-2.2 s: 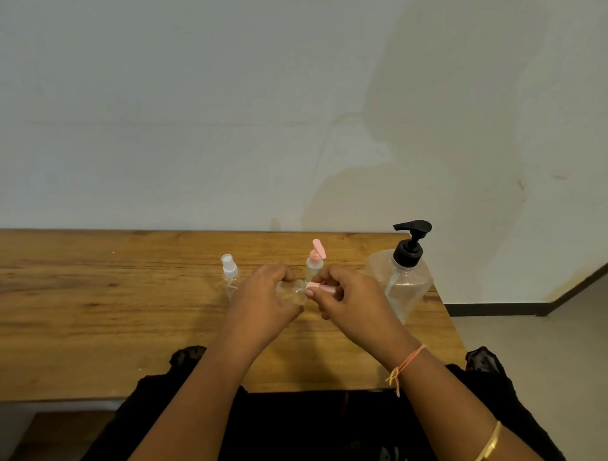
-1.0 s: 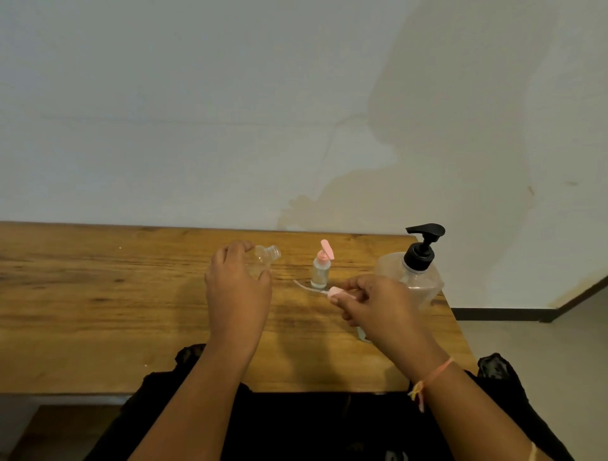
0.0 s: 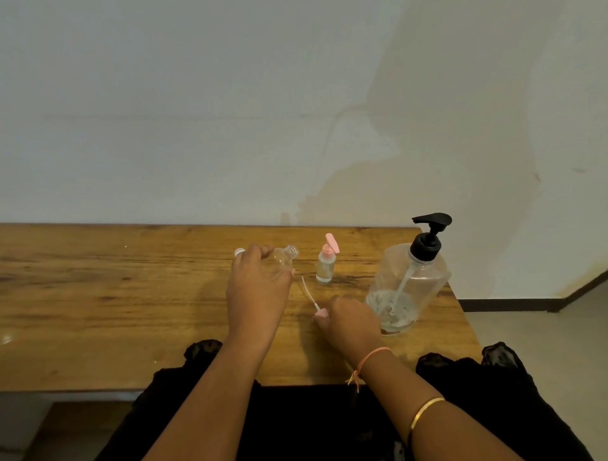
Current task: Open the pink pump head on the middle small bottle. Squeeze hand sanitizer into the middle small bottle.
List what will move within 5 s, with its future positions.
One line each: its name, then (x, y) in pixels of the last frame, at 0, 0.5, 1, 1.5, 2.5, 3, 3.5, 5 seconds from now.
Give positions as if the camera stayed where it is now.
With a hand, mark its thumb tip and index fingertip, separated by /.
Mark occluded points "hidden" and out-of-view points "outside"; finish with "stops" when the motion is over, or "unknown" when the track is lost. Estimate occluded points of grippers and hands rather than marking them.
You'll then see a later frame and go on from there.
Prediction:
small clear plastic bottle: (275, 261) (275, 263) (276, 262) (296, 253) (382, 235) (387, 233) (384, 239) (381, 233)
pink pump head with dip tube: (322, 313) (310, 323) (308, 321) (330, 323) stops
left hand: (290, 264)/(272, 243) (289, 265)/(271, 244) (290, 264)/(270, 243) (316, 253)/(299, 230) (385, 253)/(383, 209) (397, 257)/(391, 216) (399, 262)/(393, 222) (398, 251)/(391, 217)
right hand: (315, 308)/(329, 311) (304, 311)/(326, 312) (298, 313)/(324, 310) (366, 225)/(360, 224) (445, 190)/(415, 208) (420, 190)/(404, 207) (413, 210)/(400, 211) (411, 207)/(390, 210)

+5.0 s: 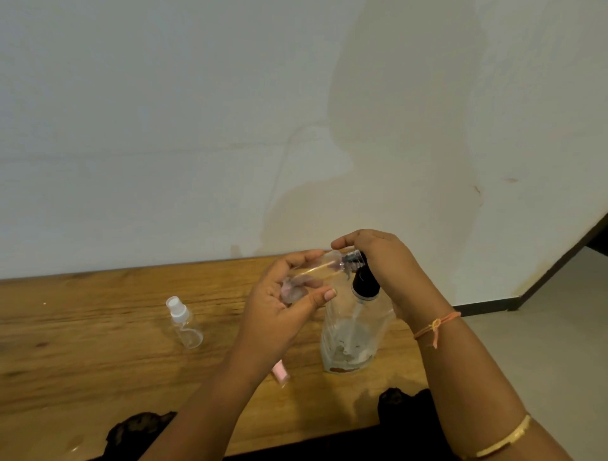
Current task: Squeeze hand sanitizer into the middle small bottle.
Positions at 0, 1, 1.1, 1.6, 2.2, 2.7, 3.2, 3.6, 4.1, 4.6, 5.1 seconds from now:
right hand: (352, 236)/(330, 242) (349, 242)/(331, 246) (345, 249)/(330, 251) (358, 240)/(331, 243) (357, 244)/(333, 247) (359, 236)/(333, 239) (359, 237)/(332, 242) (341, 254)/(323, 258) (347, 249)/(324, 250) (346, 253)/(326, 261) (348, 244)/(325, 251)

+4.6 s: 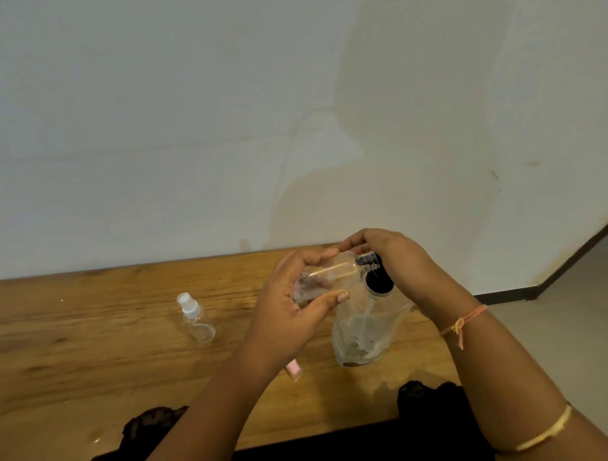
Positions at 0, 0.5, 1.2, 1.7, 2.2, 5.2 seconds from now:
right hand: (357, 246)/(336, 255) (359, 237)/(335, 244) (357, 248)/(337, 252) (362, 236)/(336, 242) (365, 234)/(338, 238) (370, 253)/(346, 245)

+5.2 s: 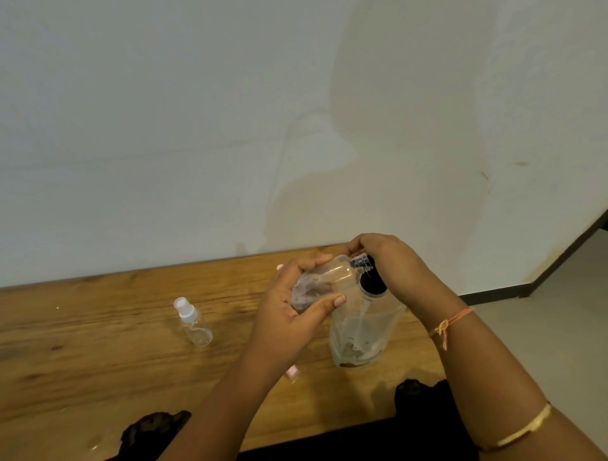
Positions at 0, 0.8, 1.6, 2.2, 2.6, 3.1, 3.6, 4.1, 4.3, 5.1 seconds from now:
right hand: (364, 254)/(340, 247) (356, 242)/(330, 254) (357, 235)/(333, 249) (354, 230)/(325, 240) (357, 232)/(329, 243) (346, 250)/(331, 260) (347, 253)/(328, 259) (350, 252)/(330, 257) (347, 250)/(332, 257) (352, 248)/(333, 256)

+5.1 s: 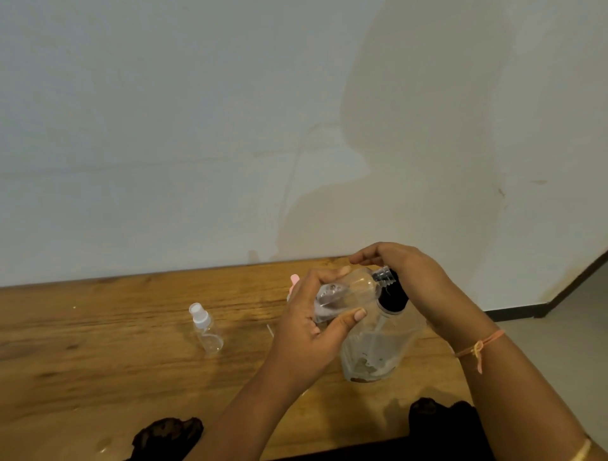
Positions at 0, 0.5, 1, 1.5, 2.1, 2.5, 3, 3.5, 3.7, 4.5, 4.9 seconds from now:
right hand: (368, 261)/(349, 268) (381, 244)/(350, 251) (376, 247)/(347, 254) (357, 268)/(348, 271) (361, 264)/(347, 271) (365, 270)/(353, 276) (372, 261)/(355, 264) (381, 248)/(350, 251) (357, 271)/(353, 274) (364, 259)/(354, 263) (363, 269)/(352, 273)

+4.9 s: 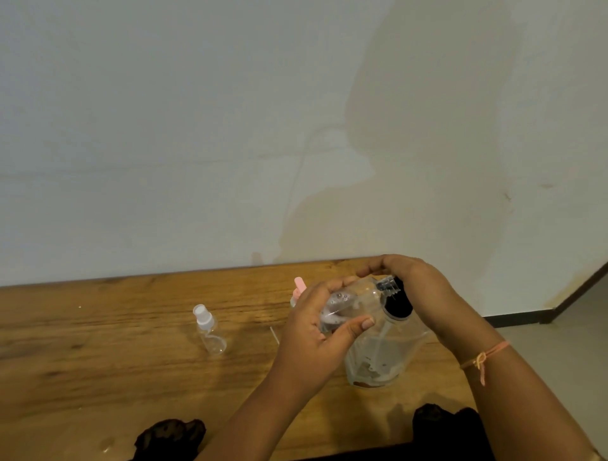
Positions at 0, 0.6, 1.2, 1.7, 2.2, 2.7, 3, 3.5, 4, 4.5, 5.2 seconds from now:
right hand: (367, 273)/(357, 276) (356, 279)/(345, 280) (364, 273)/(355, 278) (367, 274)/(351, 282) (370, 275)/(356, 279) (374, 262)/(351, 269) (365, 269)/(345, 272) (369, 274)/(348, 272) (376, 265)/(350, 264) (381, 263)/(351, 264) (378, 265)/(350, 270)

